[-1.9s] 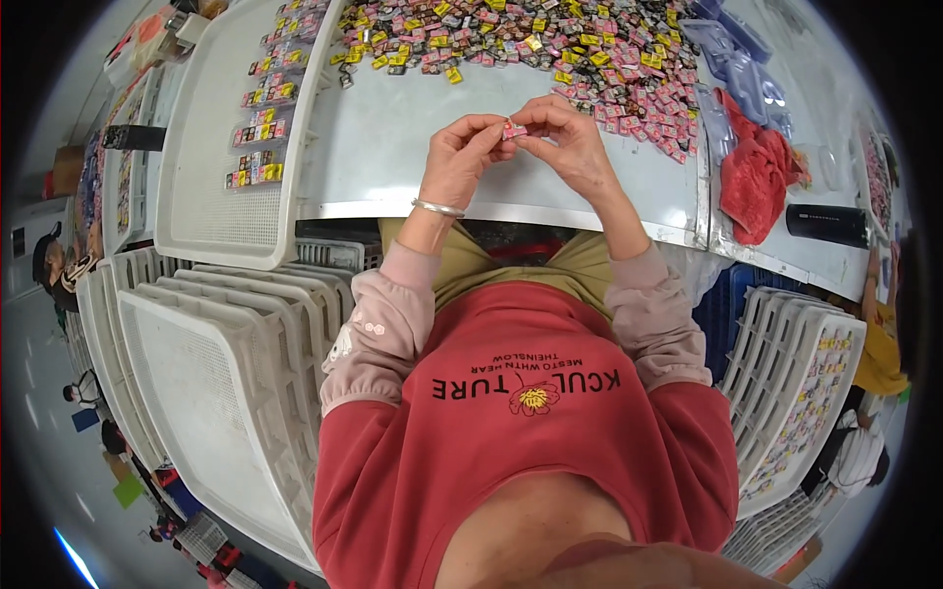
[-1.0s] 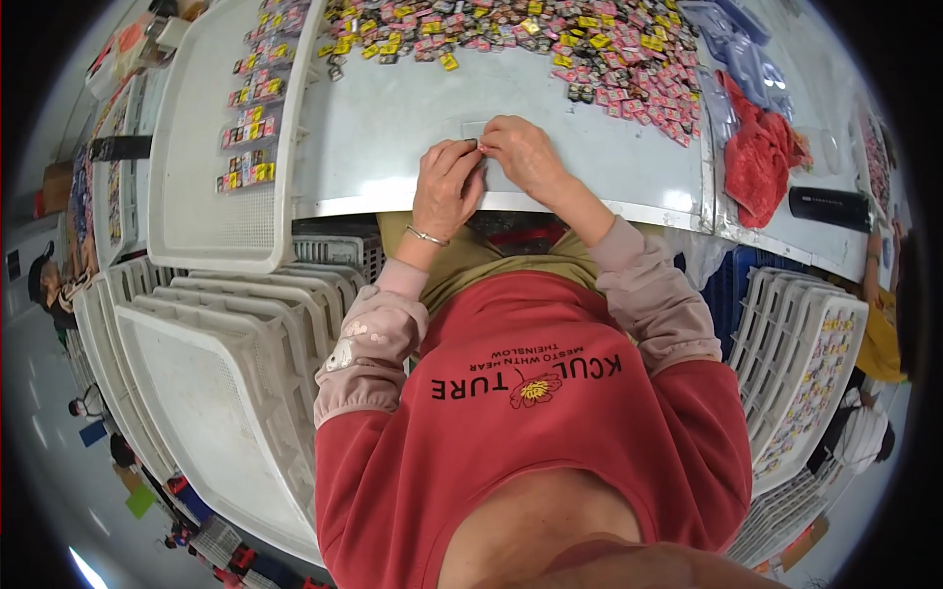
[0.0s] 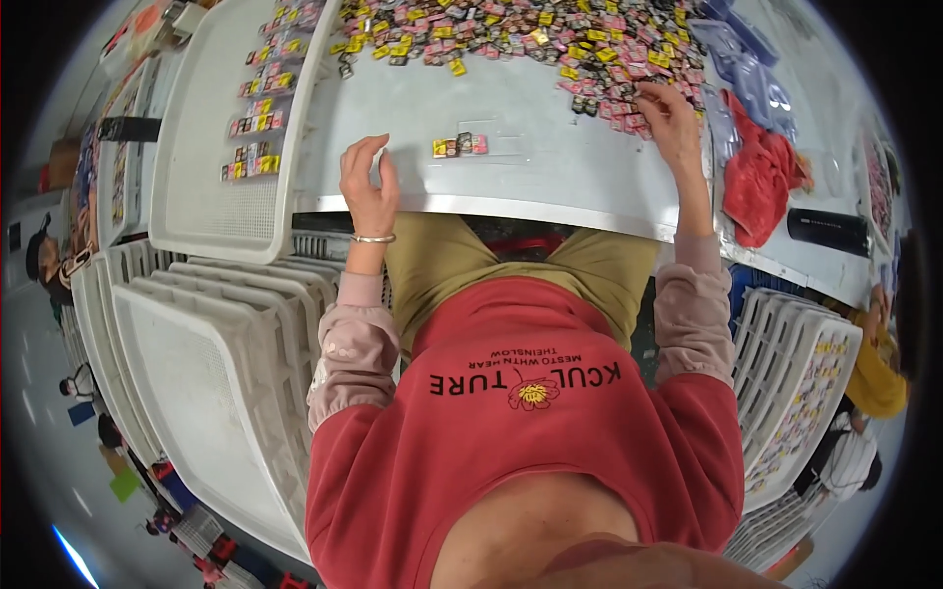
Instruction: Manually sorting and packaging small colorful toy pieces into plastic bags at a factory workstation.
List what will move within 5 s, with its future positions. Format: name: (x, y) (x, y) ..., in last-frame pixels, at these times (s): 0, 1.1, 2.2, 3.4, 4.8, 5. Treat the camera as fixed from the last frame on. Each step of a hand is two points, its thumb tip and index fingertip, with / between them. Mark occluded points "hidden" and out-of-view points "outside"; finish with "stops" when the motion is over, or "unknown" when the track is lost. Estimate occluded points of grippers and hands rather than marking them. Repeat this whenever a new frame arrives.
small gray-blue toy piece: hidden hidden (531, 67) (488, 142) hidden (492, 149)
small black toy piece: hidden (567, 120) (567, 120) (567, 120) (562, 119) (510, 146)
left hand: (392, 157)/(393, 137) (496, 169)/(498, 151) (422, 161)/(426, 147) (474, 169)/(484, 147) (489, 172)/(490, 148) (491, 173)/(495, 150)
right hand: (636, 102)/(638, 86) (577, 106)/(562, 91) (540, 69)/(535, 57) (496, 153)/(494, 136) (558, 128)/(557, 110) (515, 149)/(508, 132)

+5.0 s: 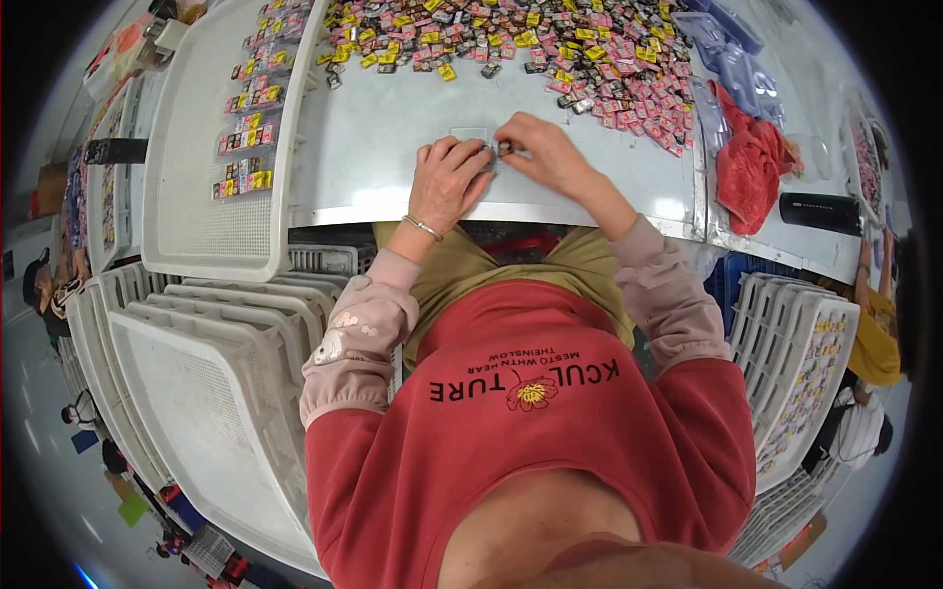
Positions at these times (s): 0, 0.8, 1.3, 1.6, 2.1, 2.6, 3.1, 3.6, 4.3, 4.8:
small pink toy piece: hidden hidden (554, 84) (551, 80) (560, 109) hidden hidden hidden hidden hidden
left hand: (486, 177)/(489, 154) (486, 185)/(494, 156) (490, 186)/(498, 156) (504, 142)/(493, 114) (548, 101)/(545, 97) (477, 123)/(479, 116) (463, 185)/(462, 151) (453, 183)/(449, 148) (496, 187)/(505, 158) (489, 185)/(499, 155)
right hand: (508, 152)/(501, 135) (572, 111)/(573, 96) (554, 88)/(551, 75) (552, 95)/(550, 62) (560, 130)/(553, 88) (811, 126)/(818, 118) (762, 93)/(764, 84) (584, 73)/(585, 54) (535, 150)/(537, 132) (539, 156)/(537, 138)

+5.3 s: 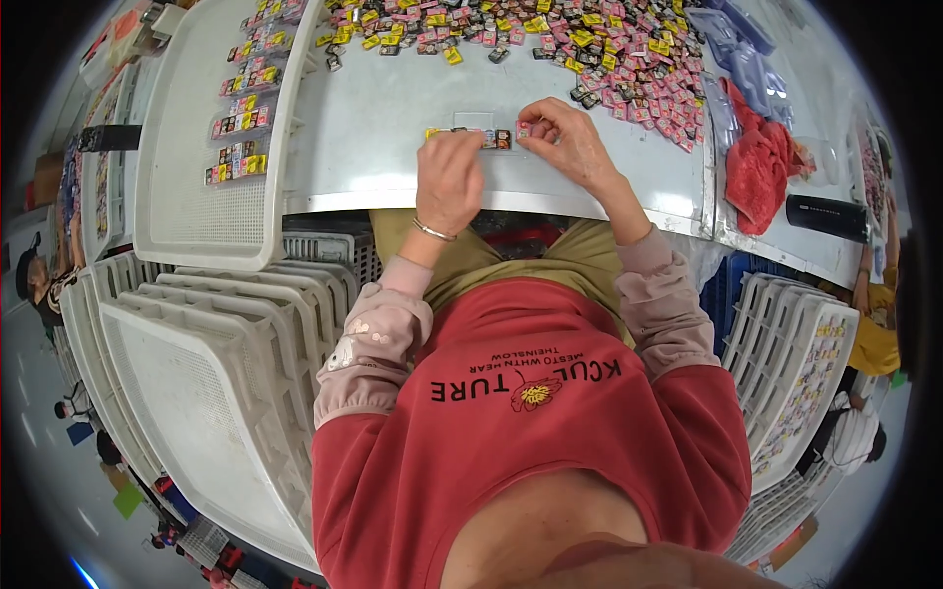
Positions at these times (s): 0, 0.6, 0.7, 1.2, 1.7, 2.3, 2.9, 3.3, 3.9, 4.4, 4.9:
small pink toy piece: (523, 130) (512, 137) stops
small yellow toy piece: hidden hidden hidden hidden (574, 64) (476, 114) (468, 125) (473, 122) (460, 122) stops
left hand: (475, 163)/(482, 137) (492, 170)/(496, 151) (491, 174)/(496, 151) (471, 167)/(479, 140) (437, 161)/(445, 132) (458, 164)/(463, 142) stops
right hand: (526, 141)/(524, 122) (529, 157)/(517, 139) (529, 159)/(517, 140) (530, 154)/(512, 135) (576, 65)/(568, 52) (493, 109)/(484, 98) (479, 129)/(467, 115) (482, 125)/(479, 118) (468, 113)/(468, 111) (468, 114)/(462, 116) (507, 60)/(503, 53)

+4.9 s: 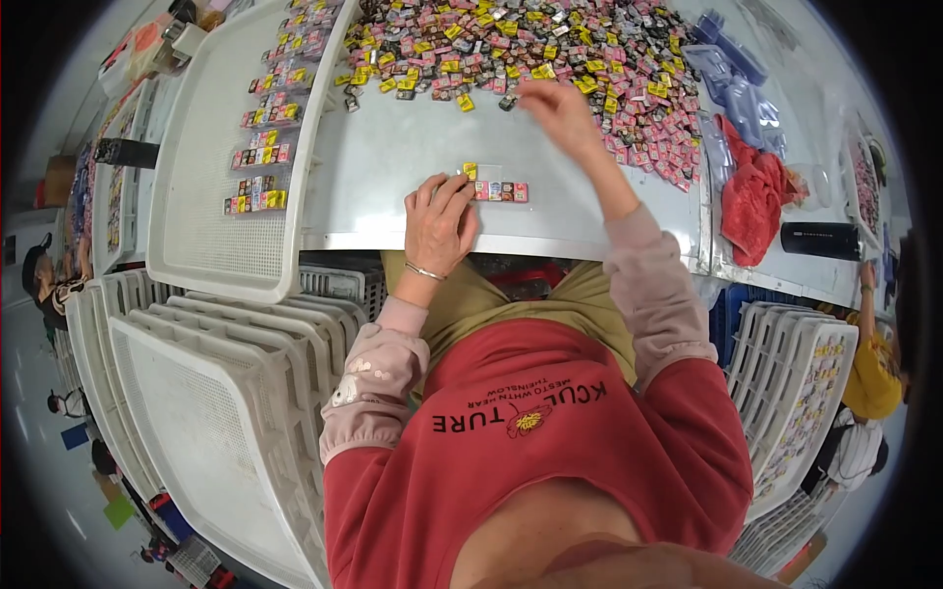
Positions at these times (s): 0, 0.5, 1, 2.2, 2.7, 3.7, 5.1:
clear plastic blister tray: (483, 187) (483, 187) (483, 187) (483, 187) (483, 187) (483, 187) (260, 192)
small black toy piece: (508, 102) (510, 117) (477, 171) (476, 167) (476, 167) (476, 167) hidden
small pink toy piece: hidden hidden hidden (504, 96) (488, 165) (489, 162) hidden
left hand: (468, 210)/(472, 187) (466, 210)/(467, 187) (472, 209)/(471, 188) (462, 205)/(457, 179) (470, 208)/(473, 181) (414, 184)/(412, 174) (219, 199)/(221, 204)
right hand: (514, 107)/(510, 99) (506, 129)/(505, 108) (484, 177)/(475, 166) (499, 100)/(496, 82) (488, 165)/(481, 153) (539, 165)/(534, 155) (478, 188)/(470, 188)

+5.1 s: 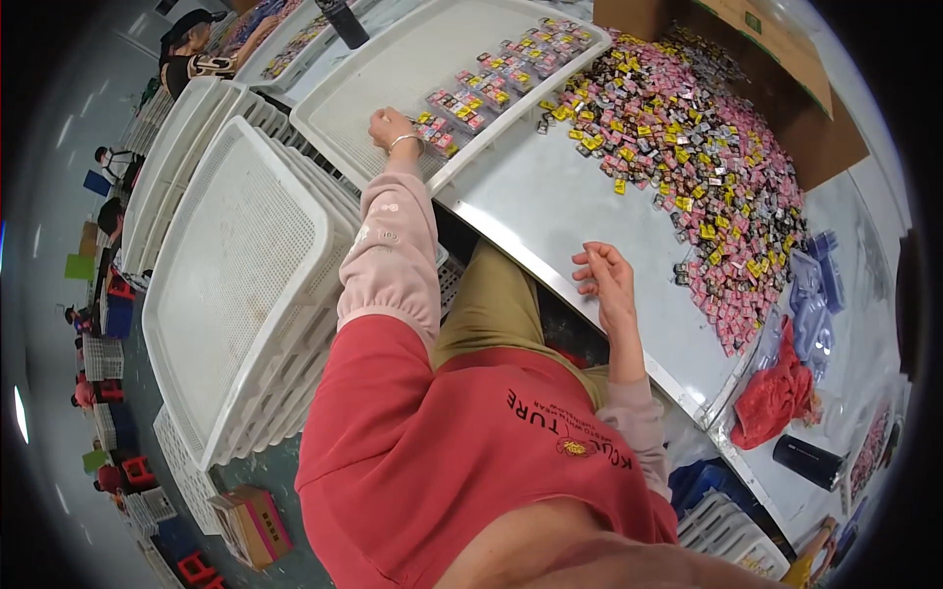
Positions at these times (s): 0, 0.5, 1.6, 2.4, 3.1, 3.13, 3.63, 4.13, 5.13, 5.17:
left hand: (400, 111)/(396, 116) (386, 125)/(384, 128) (560, 285)/(569, 286) (565, 290)/(572, 292) (553, 282)/(561, 286) (552, 280)/(560, 284) (548, 285)/(557, 283) (539, 285)/(548, 284) (515, 265)/(528, 264) (505, 254)/(519, 252)
right hand: (595, 251)/(588, 248) (581, 263)/(573, 262) (417, 122)/(415, 108) (457, 143)/(438, 115) (461, 131)/(452, 103) (468, 130)/(459, 103) (518, 159)/(519, 143) (459, 148)/(462, 107) (466, 129)/(478, 115) (468, 128)/(479, 115)

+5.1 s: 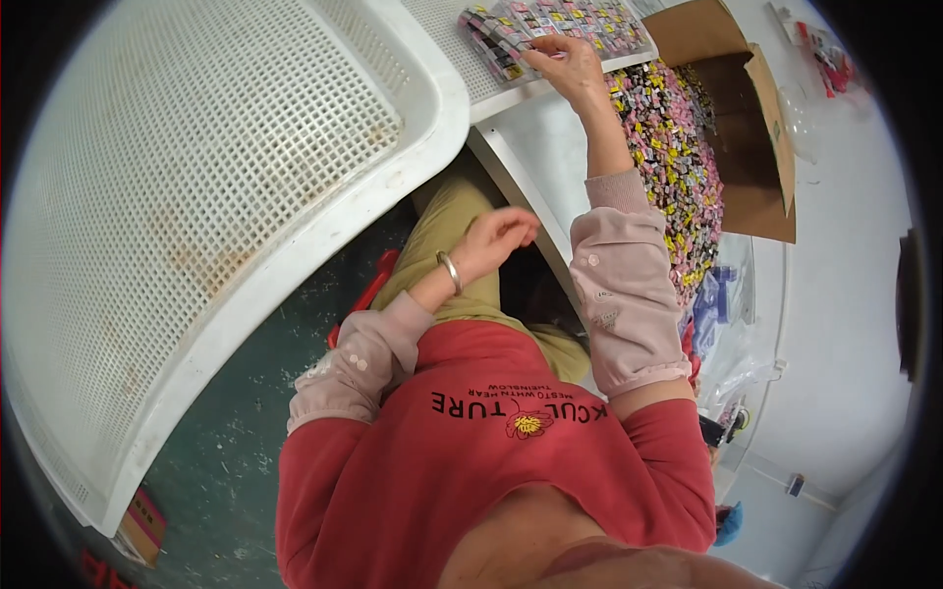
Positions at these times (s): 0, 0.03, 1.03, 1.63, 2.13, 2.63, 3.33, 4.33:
stack of filled blister packs: (497, 43) (497, 43) (485, 39) (471, 42) (465, 27) (549, 64) (746, 196) (447, 32)
left hand: (521, 221)/(532, 222) (526, 210)/(539, 211) (473, 22)/(469, 28) (476, 28)/(472, 30) (478, 20)/(431, 14) (559, 53)/(544, 37) (732, 192)/(733, 178) (463, 15)/(416, 4)
right hand: (524, 52)/(533, 43) (525, 53)/(533, 44) (501, 53)/(508, 35) (523, 53)/(510, 44) (580, 116)/(572, 104) (608, 62)/(576, 55) (749, 192)/(733, 172) (646, 101)/(633, 77)

